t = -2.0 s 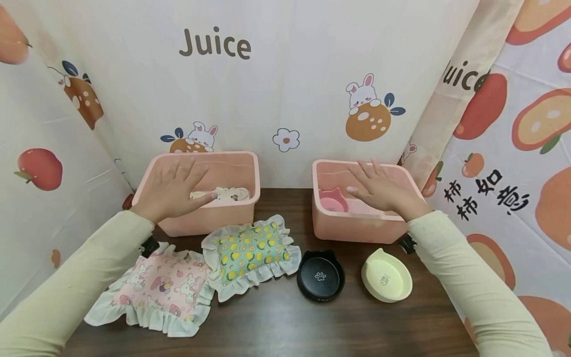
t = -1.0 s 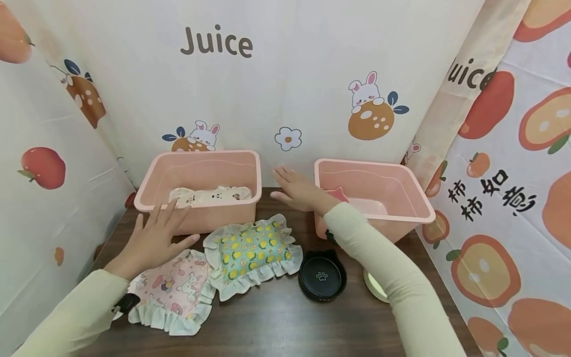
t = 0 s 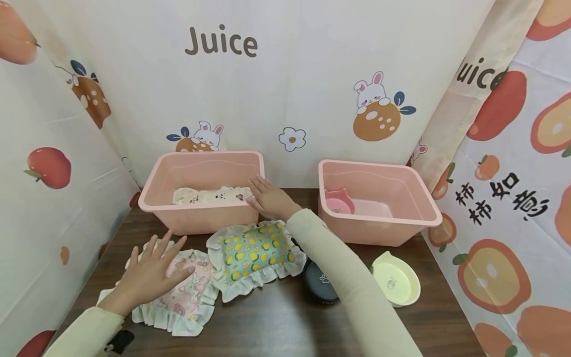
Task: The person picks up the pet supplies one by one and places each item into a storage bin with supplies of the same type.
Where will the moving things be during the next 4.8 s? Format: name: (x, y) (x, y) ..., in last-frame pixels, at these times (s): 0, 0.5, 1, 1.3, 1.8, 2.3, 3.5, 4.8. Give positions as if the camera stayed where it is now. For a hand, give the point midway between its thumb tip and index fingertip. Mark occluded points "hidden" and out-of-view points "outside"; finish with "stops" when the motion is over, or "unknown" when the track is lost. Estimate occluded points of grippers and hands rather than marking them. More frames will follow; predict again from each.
pink bunny-print ruffled pillow: (167, 286) (167, 286) (167, 286) (167, 286) (168, 283) (166, 283) (152, 262) (157, 185)
left hand: (187, 255) (186, 273) (182, 291) (182, 289) (184, 288) (182, 287) (159, 265) (157, 189)

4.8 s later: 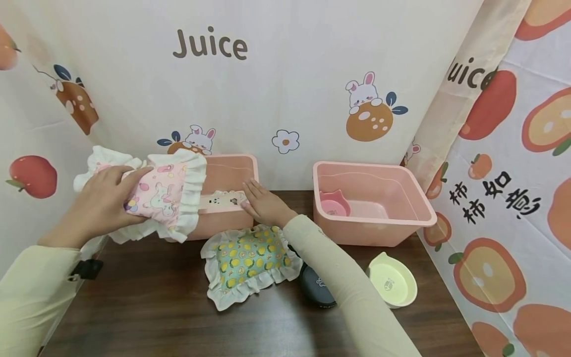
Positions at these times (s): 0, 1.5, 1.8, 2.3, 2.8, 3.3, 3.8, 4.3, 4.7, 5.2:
pink bunny-print ruffled pillow: (145, 192) (191, 174) (196, 178) (200, 184) (203, 190) (205, 194) stops
left hand: (146, 196) (199, 175) (204, 179) (209, 186) (212, 192) (212, 194) (215, 196) unknown

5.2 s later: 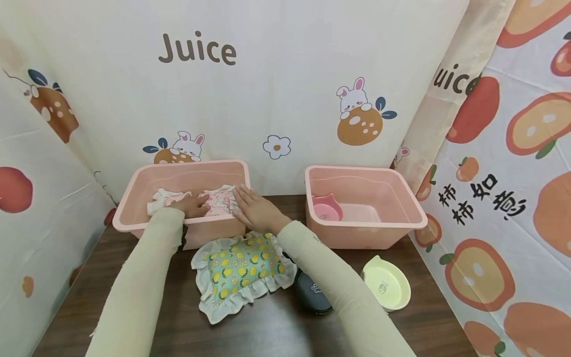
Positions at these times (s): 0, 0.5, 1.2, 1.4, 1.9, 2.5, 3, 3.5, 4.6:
green lemon-print ruffled pillow: (244, 266) (244, 266) (244, 266) (244, 266) (244, 266) (244, 266) (244, 266) (244, 267) (236, 275)
left hand: (207, 201) (207, 196) (203, 203) (204, 213) (214, 237) (229, 260) (237, 268) (241, 270) (245, 279)

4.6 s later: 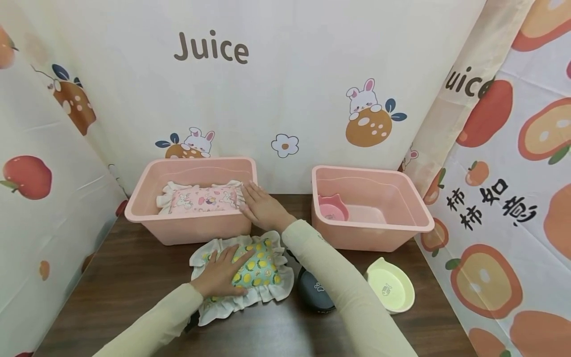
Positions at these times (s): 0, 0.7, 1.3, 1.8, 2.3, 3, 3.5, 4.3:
green lemon-print ruffled pillow: (242, 270) (232, 276) (221, 282) (210, 281) (200, 275) (181, 262) (174, 240) (172, 199)
left hand: (250, 273) (241, 278) (229, 283) (215, 285) (205, 281) (186, 270) (177, 251) (171, 209)

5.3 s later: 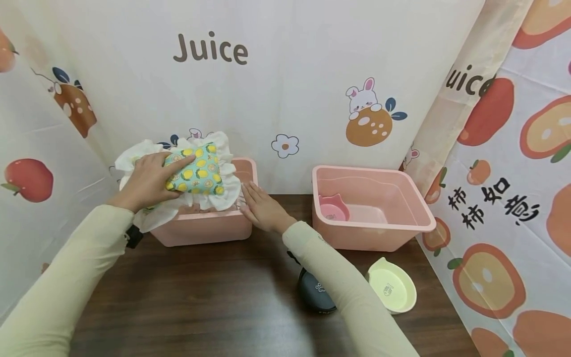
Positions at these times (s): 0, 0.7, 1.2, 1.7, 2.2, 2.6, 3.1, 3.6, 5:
green lemon-print ruffled pillow: (182, 172) (193, 183) (200, 190) (203, 194) stops
left hand: (185, 177) (198, 185) (205, 191) (210, 196) (213, 191) (213, 195) (214, 195) (215, 191) (246, 181)
right hand: (240, 198) (240, 198) (239, 198) (240, 199) (240, 199) (240, 199) (240, 199) (240, 199) (299, 198)

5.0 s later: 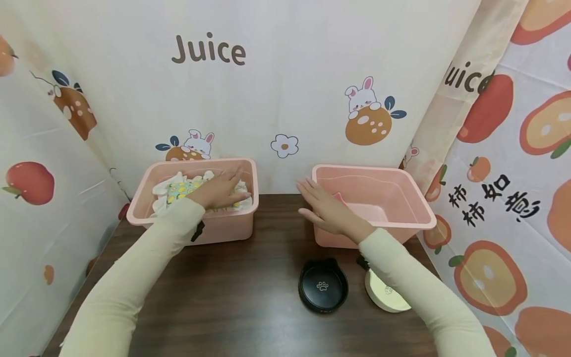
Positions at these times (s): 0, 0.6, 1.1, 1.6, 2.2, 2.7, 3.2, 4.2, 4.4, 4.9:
left hand: (246, 181) (290, 186) (318, 200) (331, 206) stops
right hand: (299, 198) (342, 233) (355, 269) (351, 288) (340, 294) (329, 300) (317, 311) (314, 310) (314, 310) (323, 321)

